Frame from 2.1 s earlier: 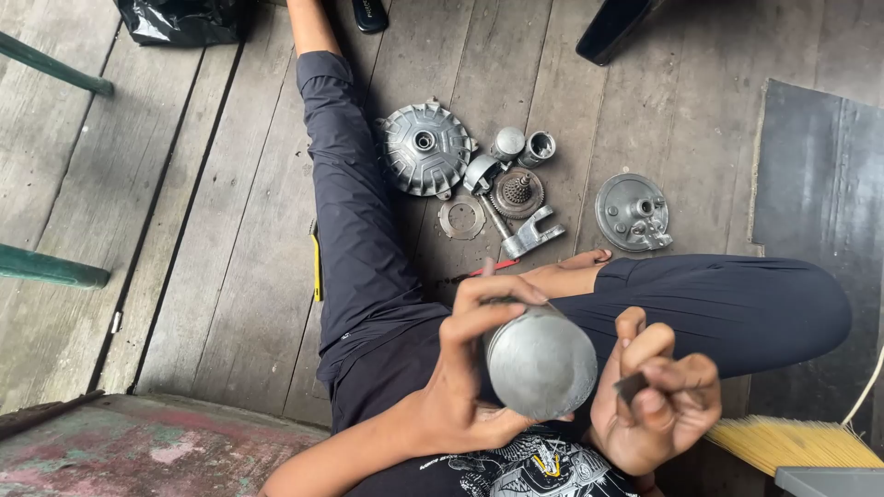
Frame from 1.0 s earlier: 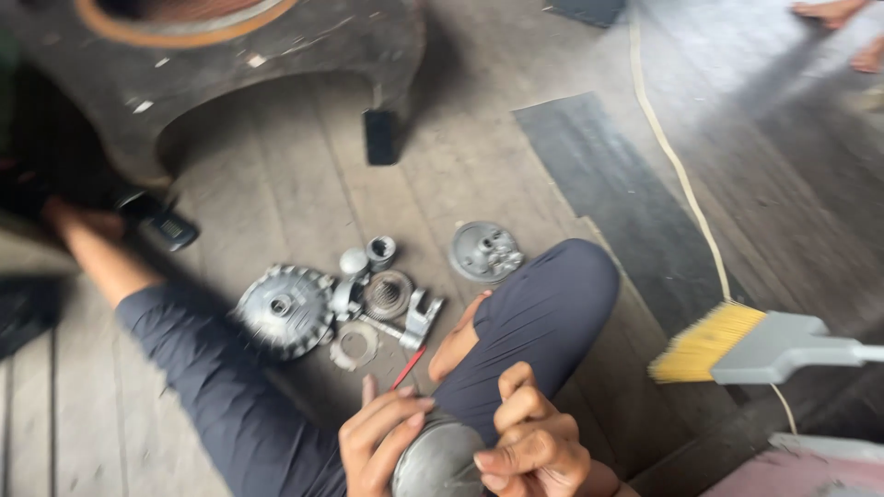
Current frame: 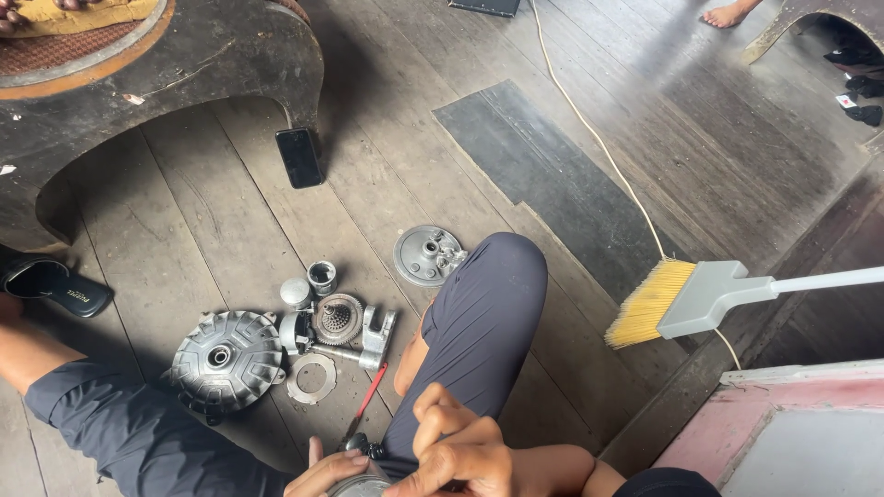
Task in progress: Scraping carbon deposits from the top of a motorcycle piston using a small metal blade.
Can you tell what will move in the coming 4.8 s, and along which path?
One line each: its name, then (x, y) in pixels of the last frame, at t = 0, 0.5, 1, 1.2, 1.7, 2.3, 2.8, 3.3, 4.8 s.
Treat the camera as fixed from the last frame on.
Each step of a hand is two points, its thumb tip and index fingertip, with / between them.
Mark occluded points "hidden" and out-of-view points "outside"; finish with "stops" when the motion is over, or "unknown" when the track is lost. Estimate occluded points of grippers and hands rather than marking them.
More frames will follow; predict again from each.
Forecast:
silver motorcycle piston: (359, 487) (343, 486) (344, 486) (355, 492) (336, 471) (323, 465) (319, 464) (323, 461) (313, 477)
small metal blade: (378, 474) (368, 470) (363, 461) (361, 458) (386, 427) (382, 457) (378, 448) (379, 421) (369, 441)
left hand: (363, 479)/(365, 472) (343, 474)/(351, 470) (342, 477)/(350, 473) (367, 482)/(335, 450) (372, 469)/(317, 422) (361, 466)/(299, 424) (359, 463)/(295, 423) (366, 465)/(299, 421) (365, 490)/(307, 431)
right hand: (391, 487)/(403, 495) (393, 475)/(385, 480) (377, 476)/(380, 485) (386, 461)/(373, 455) (403, 424)/(397, 418) (398, 454)/(394, 450) (393, 445)/(382, 438) (396, 417)/(389, 409) (387, 437)/(374, 427)

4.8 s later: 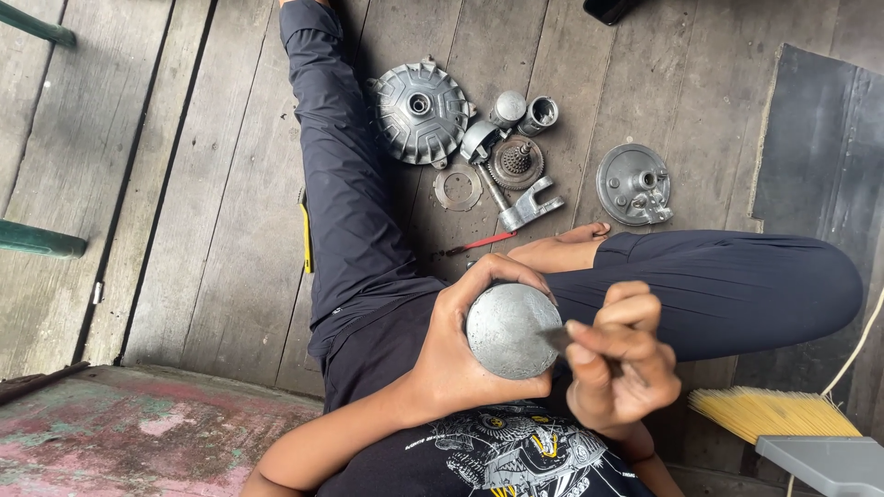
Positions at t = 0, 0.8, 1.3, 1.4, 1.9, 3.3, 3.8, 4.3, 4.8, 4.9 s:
silver motorcycle piston: (514, 330) (512, 320) (510, 314) (510, 312) (507, 320) (506, 311) stops
small metal blade: (555, 337) (549, 334) (547, 331) (522, 350) (547, 328) (541, 316) (546, 310) (553, 305) (540, 319) (552, 315)
left hand: (548, 380)/(540, 292) (556, 366)/(526, 276) (549, 345)/(518, 248) (548, 340)/(512, 240) (543, 338)/(526, 275) (542, 327)/(521, 267) (539, 323)/(520, 267) (537, 326)/(521, 267) (537, 324)/(519, 267) (540, 326)/(527, 270)
right hand: (572, 348)/(574, 333) (562, 345)/(568, 330) (563, 339)/(566, 328) (536, 357)/(536, 347) (561, 338)/(565, 324) (558, 324)/(558, 311) (559, 318)/(561, 306) (569, 314)/(570, 303) (557, 328)/(557, 313) (568, 327)/(571, 315)

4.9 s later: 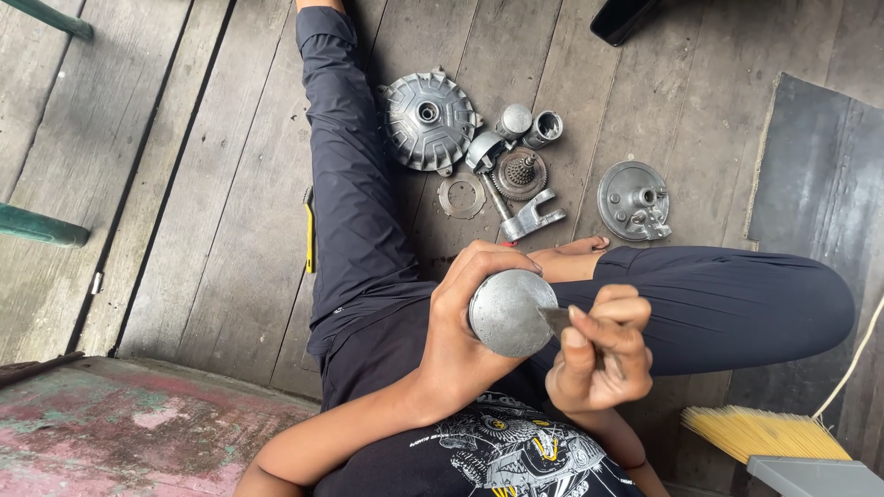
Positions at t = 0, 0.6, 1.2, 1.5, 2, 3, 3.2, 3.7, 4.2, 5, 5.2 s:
small metal blade: (555, 319) (514, 343) (490, 348) (514, 334) (513, 342) (552, 315) (549, 307) (549, 302) (548, 299) (549, 297) (540, 309)
right hand: (571, 331)/(574, 319) (533, 355)/(524, 345) (509, 351)/(504, 343) (534, 345)/(526, 332) (528, 345)/(523, 339) (566, 322)/(567, 309) (567, 314)/(566, 303) (564, 312)/(564, 298) (565, 307)/(563, 295) (567, 305)/(565, 290) (549, 321)/(548, 307)

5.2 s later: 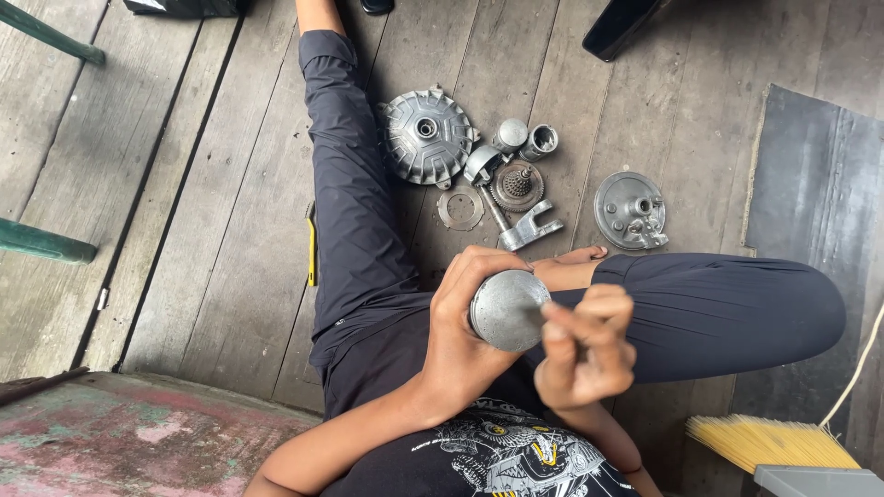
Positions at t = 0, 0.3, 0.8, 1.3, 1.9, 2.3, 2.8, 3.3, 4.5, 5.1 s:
small metal blade: (533, 316) (533, 315) (528, 319) (527, 326) (541, 318) (521, 330) (516, 336) (514, 334) (531, 317) (522, 335)
right hand: (542, 328)/(540, 314) (549, 326)/(547, 306) (545, 327)/(542, 309) (543, 332)/(539, 317) (553, 326)/(552, 312) (536, 333)/(532, 322) (531, 339)/(527, 327) (529, 334)/(527, 322) (547, 328)/(544, 311) (541, 346)/(535, 326)

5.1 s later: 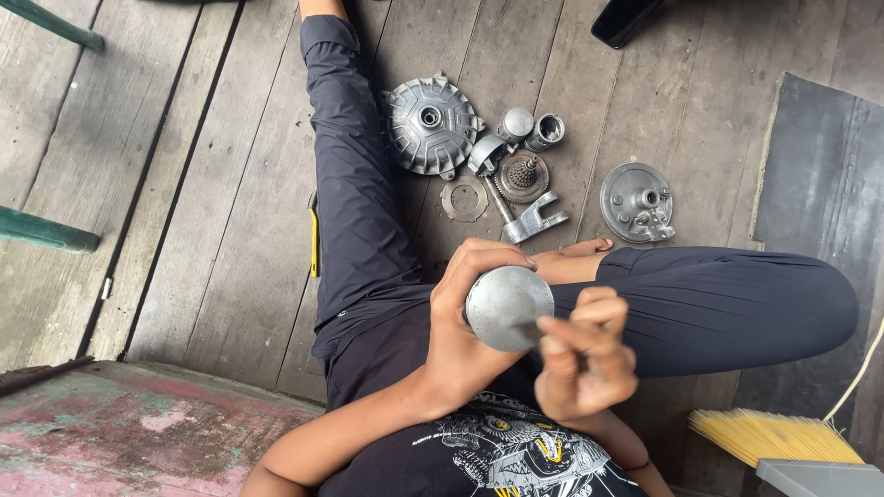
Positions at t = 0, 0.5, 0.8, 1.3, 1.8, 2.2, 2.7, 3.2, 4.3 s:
silver motorcycle piston: (508, 308) (530, 337) (559, 363) (570, 355) (561, 338) (566, 337) (557, 335) (544, 328) (554, 316)
small metal blade: (529, 330) (598, 348) (625, 366) (600, 370) (566, 363) (599, 337) (561, 346) (532, 349) (553, 340)
left hand: (548, 325)/(525, 268) (581, 376)/(559, 292) (584, 428)/(587, 312) (584, 392)/(595, 315) (567, 366)/(579, 291) (567, 372)/(582, 287) (564, 375)/(573, 285) (553, 364)/(557, 283) (562, 358)/(567, 268)
right hand: (548, 341)/(542, 321) (620, 353)/(617, 343) (646, 373)/(642, 357) (622, 380)/(623, 373) (586, 362)/(584, 369) (616, 343)/(614, 330) (577, 352)/(577, 340) (553, 356)/(546, 347) (569, 343)/(569, 340)

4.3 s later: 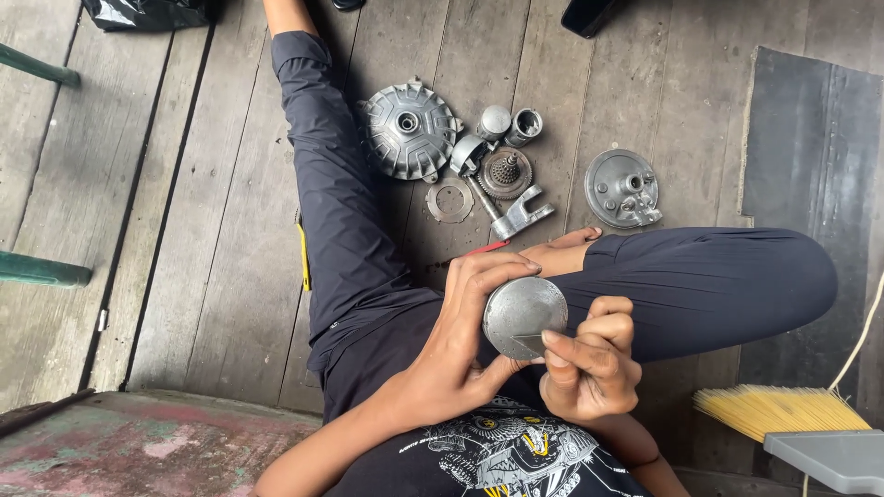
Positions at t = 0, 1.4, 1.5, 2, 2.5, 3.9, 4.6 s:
silver motorcycle piston: (525, 318) (512, 294) (513, 292) (504, 289) (501, 290) (494, 288) (494, 285)
small metal blade: (532, 341) (541, 302) (543, 298) (536, 287) (531, 298) (523, 310) (532, 297)
left hand: (538, 359)/(532, 270) (532, 334)/(504, 247) (533, 333)/(504, 247) (531, 329)/(493, 246) (533, 327)/(487, 250) (526, 320)/(475, 245) (528, 321)/(476, 245)
right hand: (548, 343)/(547, 339) (554, 312)/(552, 295) (559, 306)/(556, 289) (553, 294)/(552, 280) (547, 305)/(543, 290) (540, 318)/(537, 303) (551, 302)/(547, 291)

